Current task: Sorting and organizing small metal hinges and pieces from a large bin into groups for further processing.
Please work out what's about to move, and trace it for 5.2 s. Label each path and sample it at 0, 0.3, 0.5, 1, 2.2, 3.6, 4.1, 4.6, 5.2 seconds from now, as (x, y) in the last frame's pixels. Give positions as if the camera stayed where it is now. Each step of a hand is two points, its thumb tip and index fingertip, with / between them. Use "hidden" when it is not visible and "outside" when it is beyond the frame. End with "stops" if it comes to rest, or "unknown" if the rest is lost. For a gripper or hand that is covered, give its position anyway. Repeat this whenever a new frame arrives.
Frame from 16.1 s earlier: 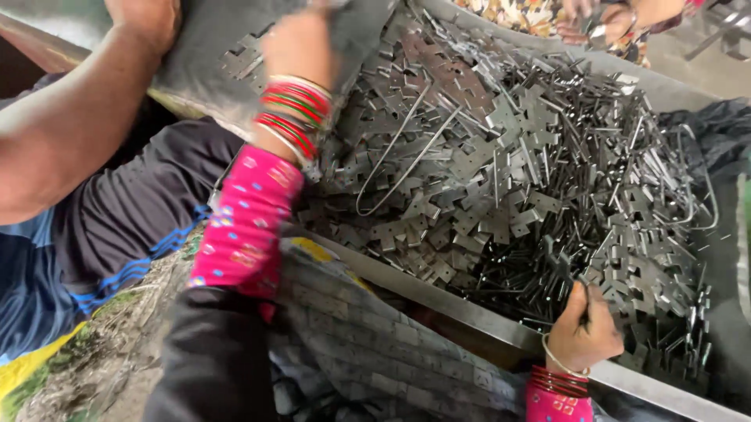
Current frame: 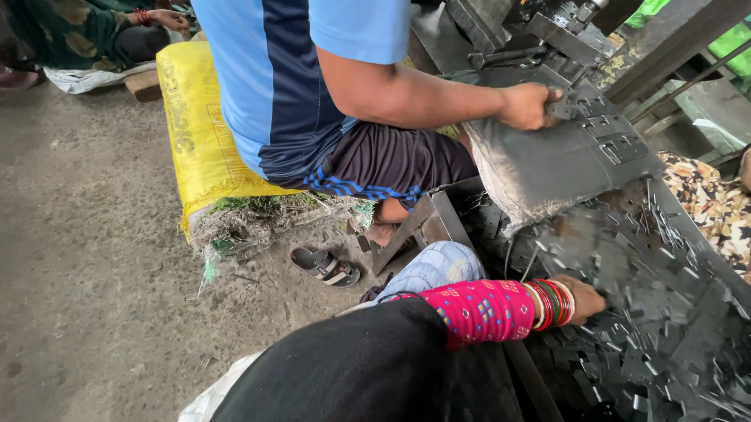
steel hinge: hidden (609, 307) (616, 323) (613, 244) (547, 160) stops
left hand: (582, 320)/(592, 312) (579, 329)/(589, 321) (597, 321)/(618, 317) (602, 252)/(613, 233) (706, 415)/(735, 384) outside outside outside/(676, 411) outside

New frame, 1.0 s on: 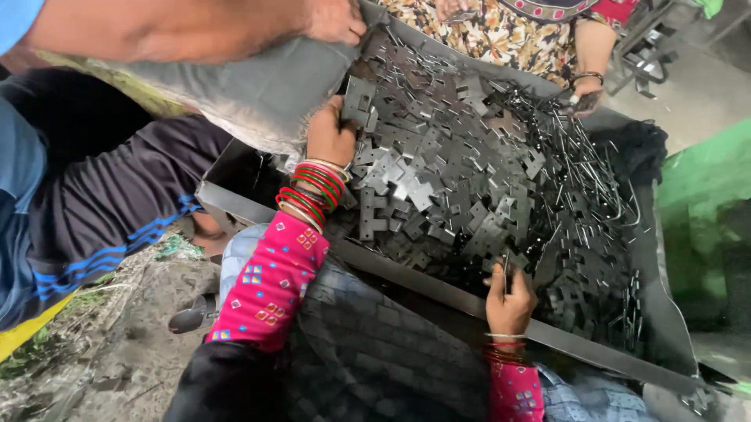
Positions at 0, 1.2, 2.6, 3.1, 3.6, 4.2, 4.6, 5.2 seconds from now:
steel hinge: (359, 103) (256, 71) stops
steel hinge: hidden hidden hidden hidden hidden (500, 241) (484, 239) (356, 38)
steel hinge pin: (507, 275) (526, 286) hidden hidden hidden hidden hidden hidden
dark hinge leaf: hidden hidden (583, 321) (584, 315) (575, 306) (547, 289) hidden hidden
left hand: (350, 120)/(343, 98) (481, 176)/(481, 141) (511, 277)/(517, 269) (512, 269)/(522, 261) (469, 208)/(465, 192) (493, 253)/(497, 238) (475, 244)/(481, 235) (330, 74)/(334, 57)
right hand: (498, 266)/(499, 265) (520, 275)/(523, 271) (575, 309)/(568, 297) (578, 304)/(571, 294) (570, 297)/(558, 289) (541, 281)/(526, 272) (528, 266)/(533, 262) (528, 279)/(549, 288)

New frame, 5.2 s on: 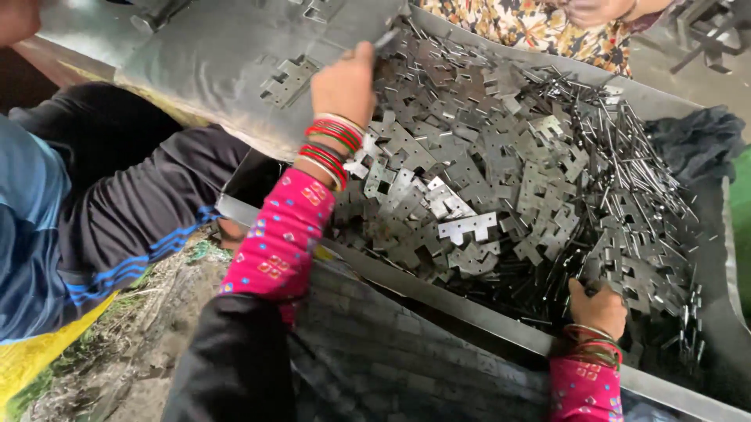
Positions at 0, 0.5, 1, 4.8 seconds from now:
steel hinge: (384, 41) (321, 65) (267, 86) (267, 86)
left hand: (358, 79)/(362, 61) (343, 70)/(323, 50) (408, 156)/(418, 143) (447, 185)/(456, 161)

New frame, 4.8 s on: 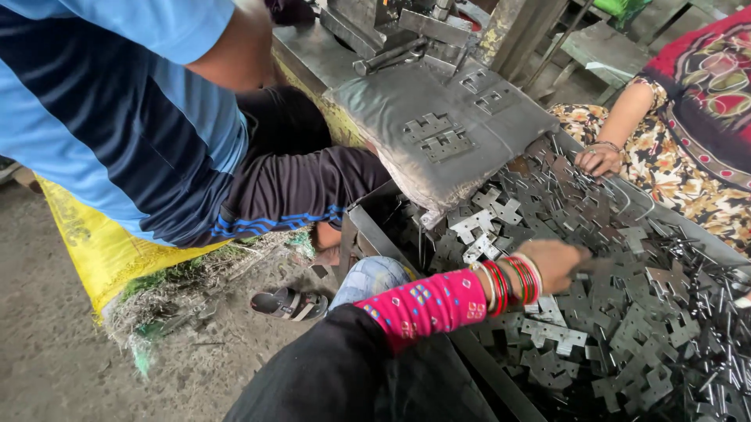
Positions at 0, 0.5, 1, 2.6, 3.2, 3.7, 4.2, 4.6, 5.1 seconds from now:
steel hinge: (593, 265) (453, 75) (444, 145) stops
steel hinge: hidden hidden hidden (578, 341) (586, 348) (593, 353) (598, 348) (597, 337) (588, 338)
left hand: (563, 278)/(579, 262) (436, 90)/(441, 78) (509, 146)/(511, 139) (582, 328)/(579, 321) (590, 259)/(599, 298) (596, 372)/(593, 342) (576, 350)/(583, 339) (574, 336)/(590, 330) (567, 337)/(580, 331)

